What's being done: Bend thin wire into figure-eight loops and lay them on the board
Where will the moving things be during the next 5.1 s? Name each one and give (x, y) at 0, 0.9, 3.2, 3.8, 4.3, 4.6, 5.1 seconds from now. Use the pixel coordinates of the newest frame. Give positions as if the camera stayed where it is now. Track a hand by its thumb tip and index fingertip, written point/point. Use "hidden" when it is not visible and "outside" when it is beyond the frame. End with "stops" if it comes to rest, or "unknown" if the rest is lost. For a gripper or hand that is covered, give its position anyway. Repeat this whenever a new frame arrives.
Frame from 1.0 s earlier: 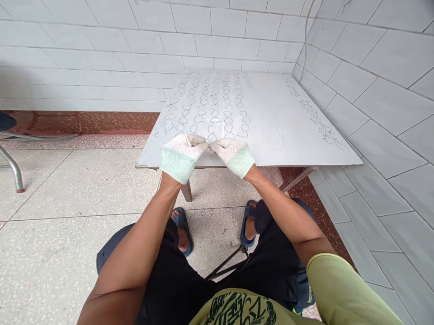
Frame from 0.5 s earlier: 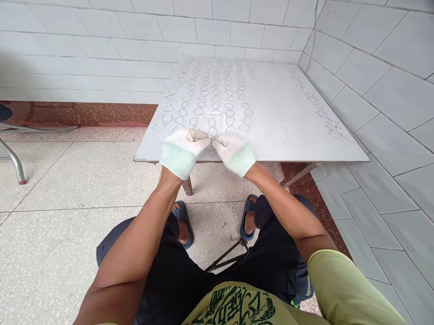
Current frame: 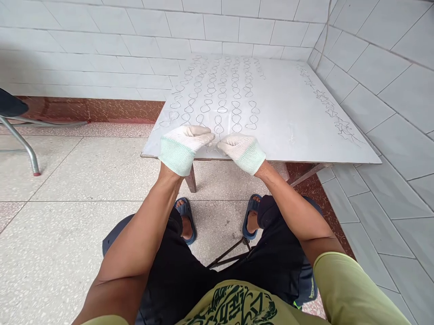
short piece of thin wire: (216, 140) (223, 140) (215, 137) (215, 139) (212, 141) (210, 145) (212, 152)
left hand: (212, 134)/(209, 139) (226, 145)/(220, 147) (214, 131)/(210, 140) (212, 128)/(211, 137) (213, 136)/(207, 143) (213, 141)/(202, 149) (217, 151)/(203, 157)
right hand: (216, 141)/(228, 156) (220, 137)/(222, 142) (212, 138)/(218, 149) (217, 141)/(214, 152) (214, 145)/(210, 155) (213, 148)/(207, 155) (211, 157)/(208, 166)

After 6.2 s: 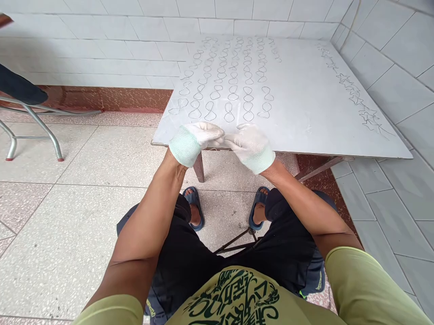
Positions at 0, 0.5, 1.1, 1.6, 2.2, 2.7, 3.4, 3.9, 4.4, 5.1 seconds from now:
short piece of thin wire: (224, 136) (224, 134) (223, 134) (224, 134) (225, 136) (225, 136) (225, 128) (222, 127) (223, 129) (225, 131)
right hand: (220, 139)/(224, 149) (227, 139)/(219, 139) (230, 139)/(229, 146) (231, 139)/(224, 140) (233, 138)/(231, 143) (233, 136)/(233, 148) (231, 127)/(232, 142) (224, 123)/(223, 139) (224, 126)/(225, 137) (222, 129)/(229, 138)

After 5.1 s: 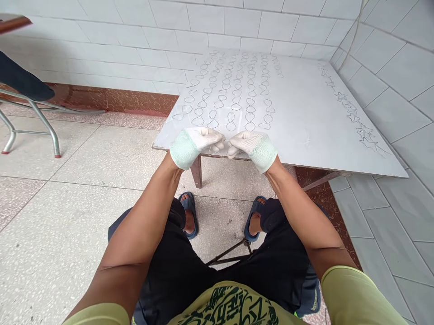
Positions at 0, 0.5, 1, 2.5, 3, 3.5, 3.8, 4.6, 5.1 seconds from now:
left hand: (227, 138)/(221, 145) (232, 149)/(227, 152) (229, 144)/(225, 150) (230, 141)/(223, 150) (231, 139)/(223, 150) (225, 144)/(224, 151) (227, 147)/(224, 156) (224, 144)/(224, 152) (225, 144)/(223, 152)
right hand: (225, 138)/(231, 147) (226, 135)/(232, 147) (234, 137)/(237, 148) (234, 134)/(234, 142) (230, 139)/(229, 150) unknown

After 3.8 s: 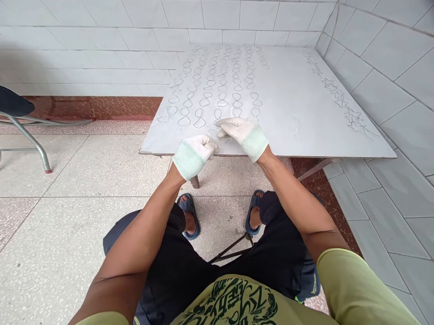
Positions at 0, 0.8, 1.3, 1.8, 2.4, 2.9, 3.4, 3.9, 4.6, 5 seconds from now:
short piece of thin wire: (216, 135) (216, 140) (218, 137) (219, 139) (225, 133) (225, 134) (222, 133) (220, 137) (221, 138) (218, 140)
left hand: (215, 145)/(213, 155) (212, 142)/(212, 151) (213, 142)/(212, 151) (215, 149)/(213, 158) (217, 146)/(221, 144) (224, 141)/(221, 150) (219, 139)/(216, 148) (218, 137)/(215, 143) (211, 138)/(212, 136) (209, 138)/(209, 148)
right hand: (218, 123)/(214, 127) (216, 137)/(220, 144) (218, 130)/(220, 140) (214, 125)/(218, 137) (223, 115)/(225, 127) (219, 118)/(222, 131) (217, 117)/(223, 132) (216, 139)/(222, 144) (225, 141)/(229, 145) (221, 143)/(226, 150)

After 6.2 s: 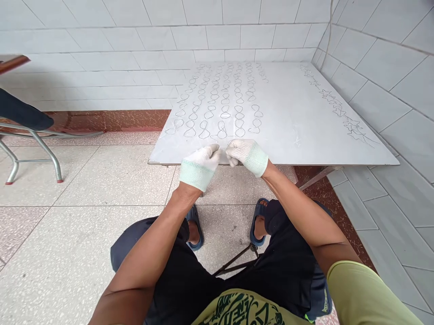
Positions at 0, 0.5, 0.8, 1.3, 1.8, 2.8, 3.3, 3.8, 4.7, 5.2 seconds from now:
short piece of thin wire: (223, 150) (225, 146) (225, 153) (228, 158) (225, 162) (224, 150) (224, 148) (227, 153) stops
left hand: (218, 152)/(221, 152) (215, 151)/(217, 162) (224, 158)/(221, 172) unknown
right hand: (226, 153)/(231, 160) (226, 141)/(234, 155) (225, 146)/(226, 151) (221, 150)/(227, 156) (220, 158)/(229, 164) (222, 141)/(227, 155) (218, 134)/(224, 149) (220, 142)/(229, 154) (222, 140)/(229, 156) (221, 148)/(234, 160)

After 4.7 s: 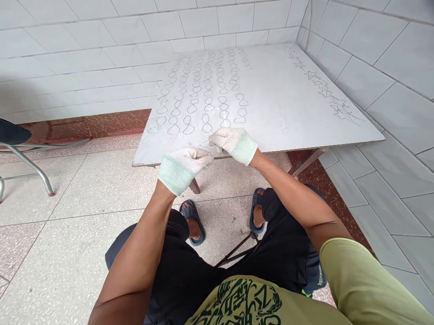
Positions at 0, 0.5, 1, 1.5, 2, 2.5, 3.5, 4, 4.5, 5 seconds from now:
short piece of thin wire: (211, 148) (210, 147) (209, 148) (209, 142) (205, 143) (205, 144) (202, 141) stops
right hand: (204, 134)/(214, 149) (204, 141)/(218, 153) (206, 140)/(216, 151) (205, 137)/(214, 146) (209, 147)/(218, 159) (205, 147)/(214, 158) (202, 143)/(213, 155) (205, 138)/(214, 149) (208, 141)/(212, 150) (204, 144)/(210, 155)

